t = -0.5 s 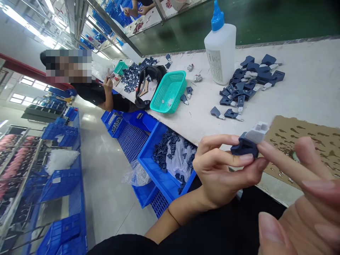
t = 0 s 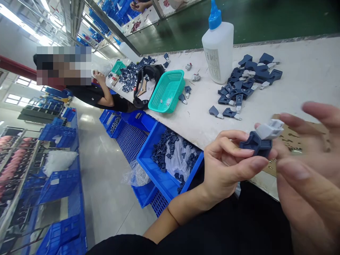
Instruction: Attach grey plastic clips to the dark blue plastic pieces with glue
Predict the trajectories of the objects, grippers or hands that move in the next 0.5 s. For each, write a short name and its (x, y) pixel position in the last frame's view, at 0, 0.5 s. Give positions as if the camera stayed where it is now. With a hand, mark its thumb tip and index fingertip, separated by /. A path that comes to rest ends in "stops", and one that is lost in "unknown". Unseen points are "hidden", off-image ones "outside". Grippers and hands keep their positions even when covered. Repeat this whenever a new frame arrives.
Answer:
dark blue plastic piece with grey clip: (261, 140) (267, 147)
left hand: (275, 170)/(245, 166) (273, 182)/(249, 176)

